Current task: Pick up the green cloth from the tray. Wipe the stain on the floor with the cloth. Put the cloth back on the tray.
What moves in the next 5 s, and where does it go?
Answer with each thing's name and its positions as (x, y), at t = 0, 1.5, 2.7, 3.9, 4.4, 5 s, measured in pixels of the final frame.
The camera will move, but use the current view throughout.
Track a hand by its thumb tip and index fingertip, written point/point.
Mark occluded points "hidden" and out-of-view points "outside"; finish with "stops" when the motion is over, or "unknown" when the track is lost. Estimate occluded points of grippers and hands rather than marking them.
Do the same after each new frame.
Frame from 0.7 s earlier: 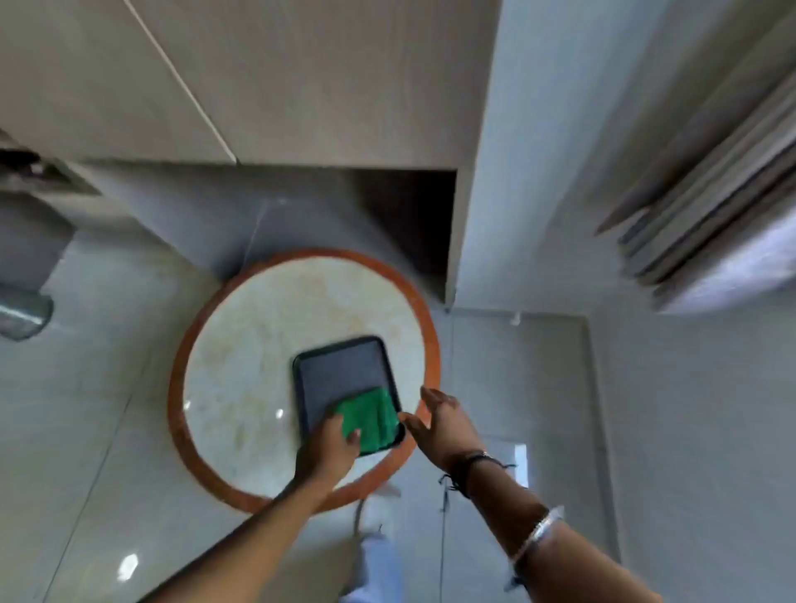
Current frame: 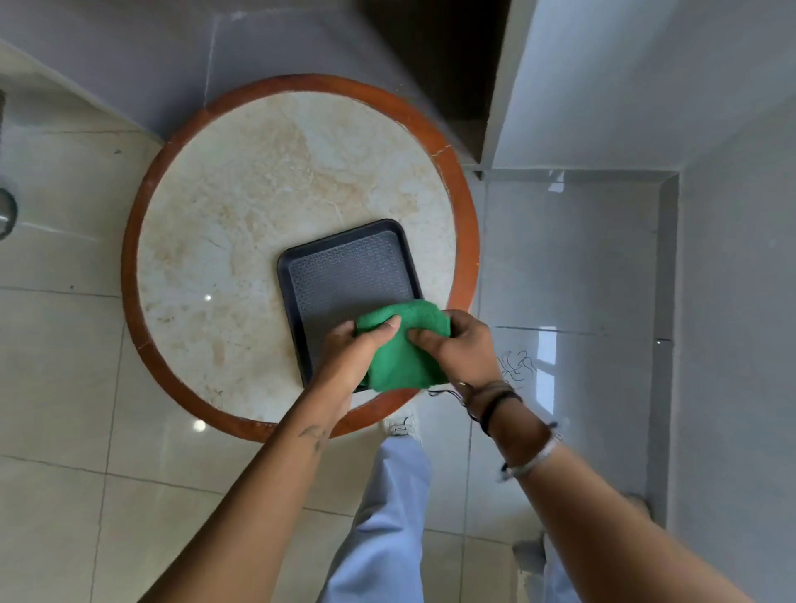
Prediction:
green cloth: (403, 344) (522, 369) (537, 345) (539, 399) (541, 398) (571, 422)
left hand: (408, 324)/(404, 323) (472, 391)/(467, 344) (472, 390)/(467, 344) (472, 391)/(468, 344) (464, 392)/(470, 345) (547, 390)/(553, 403)
right hand: (421, 336)/(430, 328) (492, 389)/(510, 370) (508, 352)/(524, 340) (532, 422)/(531, 400) (539, 419)/(538, 403) (598, 437)/(574, 410)

